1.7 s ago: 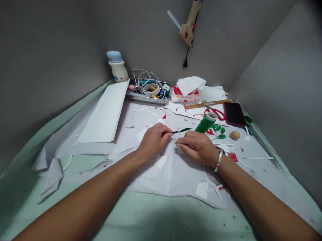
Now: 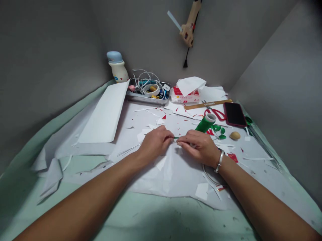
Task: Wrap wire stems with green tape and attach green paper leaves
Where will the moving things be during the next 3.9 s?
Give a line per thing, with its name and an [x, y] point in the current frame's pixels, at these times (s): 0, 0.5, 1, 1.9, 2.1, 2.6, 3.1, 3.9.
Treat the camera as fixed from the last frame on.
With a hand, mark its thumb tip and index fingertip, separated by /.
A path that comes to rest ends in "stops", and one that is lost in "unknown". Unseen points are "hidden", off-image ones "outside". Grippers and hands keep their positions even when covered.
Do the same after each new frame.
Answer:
green leaf on wire stem: [177, 138] [187, 127] [194, 151] [194, 136] [184, 126] [197, 146] [179, 142] [183, 146]
left hand: [171, 138]/[175, 140] [174, 133]/[175, 134] [179, 146]/[183, 147] [179, 139]/[180, 140] [172, 132]/[173, 133] [180, 144]/[183, 146] [174, 142]/[177, 144] [174, 143]/[177, 145]
right hand: [180, 143]/[177, 145] [180, 143]/[177, 144] [187, 134]/[185, 136] [185, 136]/[183, 139] [179, 145]/[176, 147] [186, 136]/[183, 138] [183, 141]/[180, 142] [184, 140]/[180, 141]

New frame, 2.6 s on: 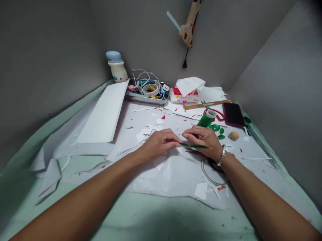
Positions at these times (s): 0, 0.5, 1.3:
green leaf on wire stem: [196, 146] [178, 142] [182, 146]

